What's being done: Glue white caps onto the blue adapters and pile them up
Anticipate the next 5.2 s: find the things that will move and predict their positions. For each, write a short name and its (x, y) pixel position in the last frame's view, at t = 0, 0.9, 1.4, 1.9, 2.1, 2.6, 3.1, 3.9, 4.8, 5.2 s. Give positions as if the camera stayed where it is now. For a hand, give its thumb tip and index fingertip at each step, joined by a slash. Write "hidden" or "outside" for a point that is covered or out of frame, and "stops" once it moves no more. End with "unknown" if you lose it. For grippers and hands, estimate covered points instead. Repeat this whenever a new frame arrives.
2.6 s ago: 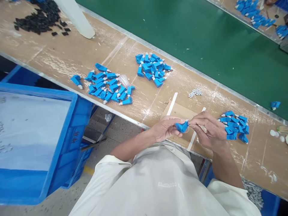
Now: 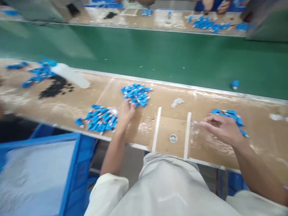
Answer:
blue adapter with white tip: (235, 85) (212, 89) (185, 126) (174, 138) (161, 134) (157, 128) (157, 130) (166, 138) (165, 139) (154, 131)
thin wooden glue stick: hidden hidden hidden hidden (186, 125) (174, 134) stops
left hand: (133, 104)/(132, 100) (138, 94)/(139, 91) (183, 122)/(186, 118) (178, 139)/(183, 140) (159, 137)/(169, 130) (160, 130)/(161, 123) (160, 127)/(160, 130) (168, 134)/(169, 139) (167, 135)/(168, 139) (156, 127)/(157, 131)
right hand: (200, 119)/(204, 123) (211, 91)/(208, 85) (190, 125)/(181, 120) (184, 136)/(178, 129) (186, 129)/(187, 124) (171, 135)/(170, 133) (173, 135)/(174, 138) (178, 136)/(178, 136) (176, 136)/(176, 137) (176, 133)/(175, 135)

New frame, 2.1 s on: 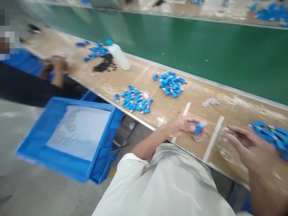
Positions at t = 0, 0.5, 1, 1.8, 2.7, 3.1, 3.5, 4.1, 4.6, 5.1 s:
blue adapter with white tip: (198, 128) (188, 122) (188, 125) (197, 136) (195, 136) (185, 125) (184, 124) (182, 127) (201, 129) (205, 134)
thin wooden glue stick: (220, 129) (201, 135) (200, 135) (207, 135) (204, 135) (200, 134) hidden hidden hidden (216, 127)
small white cap: hidden hidden hidden hidden hidden hidden hidden (214, 106) (221, 126) (213, 131)
left hand: (196, 130)/(201, 127) (189, 125)/(190, 119) (191, 122)/(187, 126) (200, 131)/(195, 137) (199, 131)/(194, 137) (187, 121)/(183, 126) (186, 121)/(183, 125) (185, 126)/(183, 125) (204, 125)/(199, 127) (210, 128)/(203, 134)
right hand: (221, 133)/(222, 128) (198, 134)/(195, 132) (201, 135)/(199, 138) (211, 137)/(212, 137) (208, 137)/(209, 137) (205, 133)/(202, 135) (219, 110)/(216, 109) (215, 110)/(214, 110) (221, 124)/(220, 126) (215, 129)/(215, 132)

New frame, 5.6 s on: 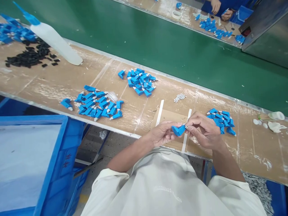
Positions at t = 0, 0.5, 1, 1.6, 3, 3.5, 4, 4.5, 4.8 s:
blue adapter with white tip: (179, 130) (178, 130) (182, 131) (179, 138) (121, 76) stops
blue adapter with white tip: hidden hidden hidden hidden (221, 137) (219, 135) (202, 140) (166, 120) (163, 119)
thin wooden glue stick: (186, 126) (183, 126) (193, 122) hidden hidden hidden hidden (186, 125) (178, 129)
left hand: (184, 123)/(182, 128) (181, 125)/(178, 128) (186, 124)/(181, 129) (189, 132)/(178, 137) (127, 76)/(128, 77) (174, 119)/(174, 116) (209, 147)/(207, 137) (168, 122)/(164, 117) (166, 120)/(165, 115)
right hand: (188, 127)/(185, 129) (190, 127)/(182, 129) (193, 125)/(190, 123) (191, 136)/(180, 132) (220, 135)/(219, 134) (216, 137)/(214, 133) (201, 144)/(204, 139) (184, 130)/(183, 124) (177, 129)/(175, 129)

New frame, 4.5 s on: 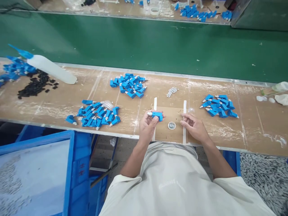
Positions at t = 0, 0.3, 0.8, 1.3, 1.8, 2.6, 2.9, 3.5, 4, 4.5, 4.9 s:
blue adapter with white tip: (157, 115) (156, 115) (162, 120) (168, 126) (168, 126) (163, 125) (157, 121) (155, 122) (155, 121) (163, 118) (166, 119)
thin wooden glue stick: (181, 116) (174, 122) (176, 120) (175, 122) (173, 121) (176, 119) (175, 118) hidden hidden (173, 111) (172, 113)
small white cap: hidden hidden hidden hidden hidden hidden hidden hidden (179, 87) (174, 111) (174, 113)
left hand: (158, 116)/(156, 113) (158, 115)/(158, 111) (162, 116)/(164, 119) (169, 121)/(172, 126) (168, 121)/(171, 126) (163, 120)/(166, 124) (155, 118)/(158, 119) (153, 118)/(156, 119) (154, 118)/(156, 119) (161, 114)/(165, 114) (163, 114)/(168, 115)
right hand: (180, 121)/(179, 116) (172, 121)/(171, 122) (179, 118)/(177, 119) (182, 122)/(178, 121) (177, 122)/(174, 121) (182, 119)/(178, 118) (177, 118)/(173, 115) (180, 91)/(178, 91) (177, 89)/(180, 90) (173, 110)/(175, 110) (173, 111)/(174, 113)

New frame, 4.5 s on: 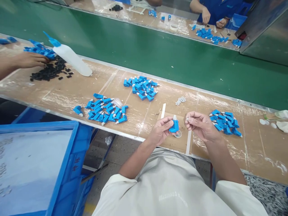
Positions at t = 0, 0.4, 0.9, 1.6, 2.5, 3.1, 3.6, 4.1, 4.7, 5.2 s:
blue adapter with white tip: (174, 126) (177, 127) (177, 127) (175, 126) (177, 128) (179, 129) (127, 82) hidden hidden hidden
small white cap: (187, 121) (187, 123) (181, 124) (178, 124) hidden hidden hidden hidden hidden hidden
left hand: (174, 121)/(175, 122) (177, 122)/(178, 123) (177, 123)/(177, 123) (176, 123)/(175, 122) (178, 125)/(177, 124) (182, 127)/(179, 127) (132, 82)/(132, 87) (130, 80)/(129, 83) (170, 158)/(180, 151) (181, 151)/(184, 146)
right hand: (188, 120)/(186, 120) (188, 121)/(186, 123) (182, 123)/(181, 125) (178, 122)/(178, 125) (180, 125)/(177, 119) (182, 127)/(180, 122) (209, 131)/(206, 126) unknown

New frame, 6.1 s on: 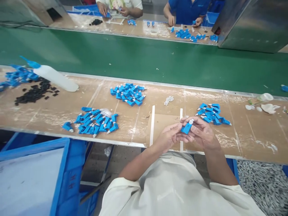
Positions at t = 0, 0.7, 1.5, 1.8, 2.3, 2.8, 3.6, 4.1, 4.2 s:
blue adapter with white tip: (187, 127) (154, 120) (151, 118) (151, 118) (159, 126) (165, 130) stops
left hand: (183, 124)/(188, 129) (154, 121)/(156, 117) (151, 117)/(154, 116) (152, 117)/(153, 116) (159, 123)/(160, 127) (165, 126)/(167, 131) stops
right hand: (191, 127)/(186, 122) (171, 131)/(171, 128) (169, 127)/(166, 127) (169, 128)/(167, 129) (176, 123)/(178, 125) (180, 123)/(178, 123) (173, 127)/(170, 128) stops

